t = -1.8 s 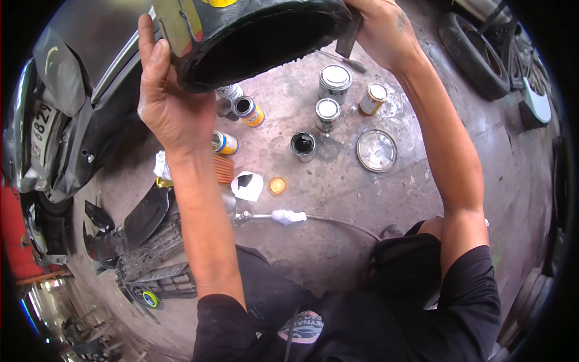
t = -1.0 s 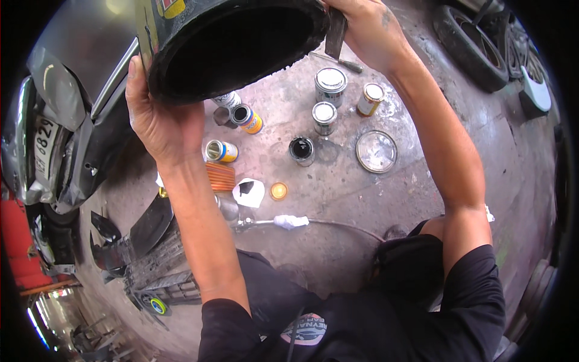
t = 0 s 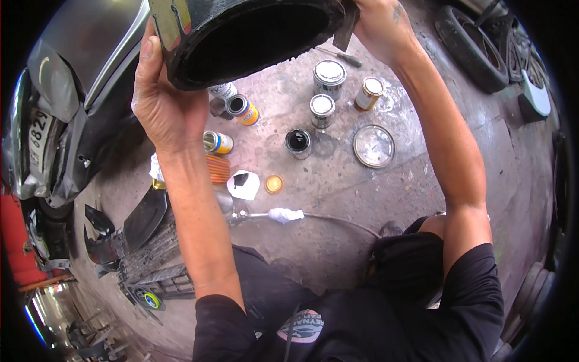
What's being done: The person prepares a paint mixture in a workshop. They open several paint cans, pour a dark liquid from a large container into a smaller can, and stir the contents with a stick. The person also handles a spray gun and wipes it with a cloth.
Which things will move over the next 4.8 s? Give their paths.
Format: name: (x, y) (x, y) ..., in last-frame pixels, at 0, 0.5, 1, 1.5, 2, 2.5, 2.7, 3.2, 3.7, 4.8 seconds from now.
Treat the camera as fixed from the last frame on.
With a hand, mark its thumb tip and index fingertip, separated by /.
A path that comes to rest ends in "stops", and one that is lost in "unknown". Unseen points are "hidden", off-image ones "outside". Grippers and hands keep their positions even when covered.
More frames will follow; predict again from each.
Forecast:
large paint can with yellow label: (249, 32) (260, 71) (264, 57) (278, 46) (265, 61) (269, 69) (272, 77) (271, 72) (272, 78) (277, 77)
flat dark stirring stick: (345, 29) (338, 62) (333, 53) (355, 50) (346, 55) (346, 57) (347, 58) (347, 61) stops
left hand: (142, 48)/(164, 13) (199, 47)/(198, 20) (198, 58)/(217, 41) (214, 55)/(208, 24) (209, 71)/(195, 23) (209, 76)/(195, 22) (215, 80)/(202, 27) (214, 78)/(201, 33) (217, 85)/(205, 38) (219, 95)/(203, 40)
right hand: outside outside (314, 19)/(296, 18) outside (328, 2)/outside (330, 3)/outside unknown

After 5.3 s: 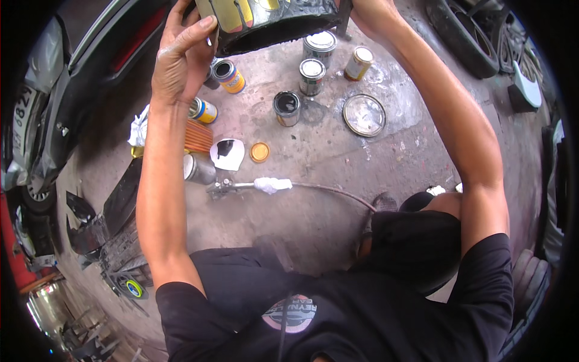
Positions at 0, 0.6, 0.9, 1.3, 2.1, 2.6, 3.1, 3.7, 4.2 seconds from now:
large paint can with yellow label: (273, 21) (276, 24) (275, 19) (278, 21) (278, 23) (280, 28) (282, 36) (283, 42) (280, 49)
flat dark stirring stick: (344, 18) (346, 21) (346, 18) (347, 20) (347, 21) (349, 24) (347, 30) (343, 39) (341, 46)
left hand: (224, 13)/outside (223, 16)/outside (227, 17)/outside (233, 16)/outside (232, 22)/outside (235, 26)/outside (239, 36)/outside (244, 49)/(215, 1) (248, 62)/(216, 14)
right hand: outside outside outside outside outside outside outside outside outside/(308, 8)

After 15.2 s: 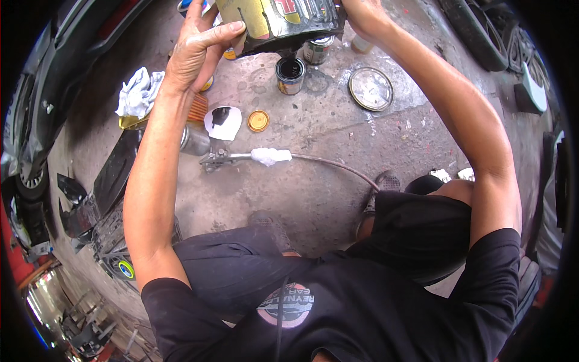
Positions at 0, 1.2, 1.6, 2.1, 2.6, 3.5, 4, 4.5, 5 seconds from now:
left hand: (252, 23)/outside (249, 19)/outside (248, 19)/outside (246, 16)/outside (246, 12)/outside (245, 11)/outside (246, 11)/outside (247, 10)/outside (252, 9)/outside

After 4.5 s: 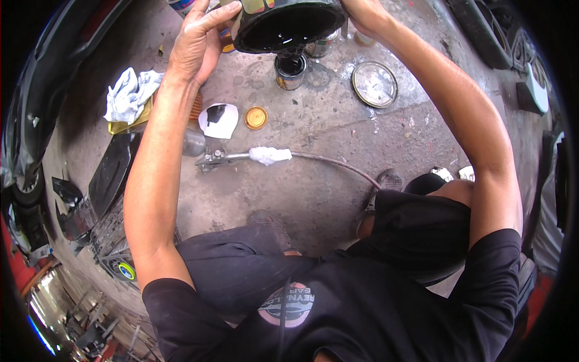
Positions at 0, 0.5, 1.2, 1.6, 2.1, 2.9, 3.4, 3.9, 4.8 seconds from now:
large paint can with yellow label: (287, 21) (286, 21) (287, 21) outside outside (273, 1) stops
flat dark stirring stick: (346, 27) (344, 27) (346, 26) outside outside outside outside outside outside
left hand: (244, 2)/outside (249, 1)/outside (250, 0)/outside outside outside outside/(251, 7) (236, 0)/(228, 6) (260, 16)/outside (282, 19)/outside
right hand: outside outside outside outside outside outside outside (345, 4)/(342, 2) (329, 16)/(319, 3)

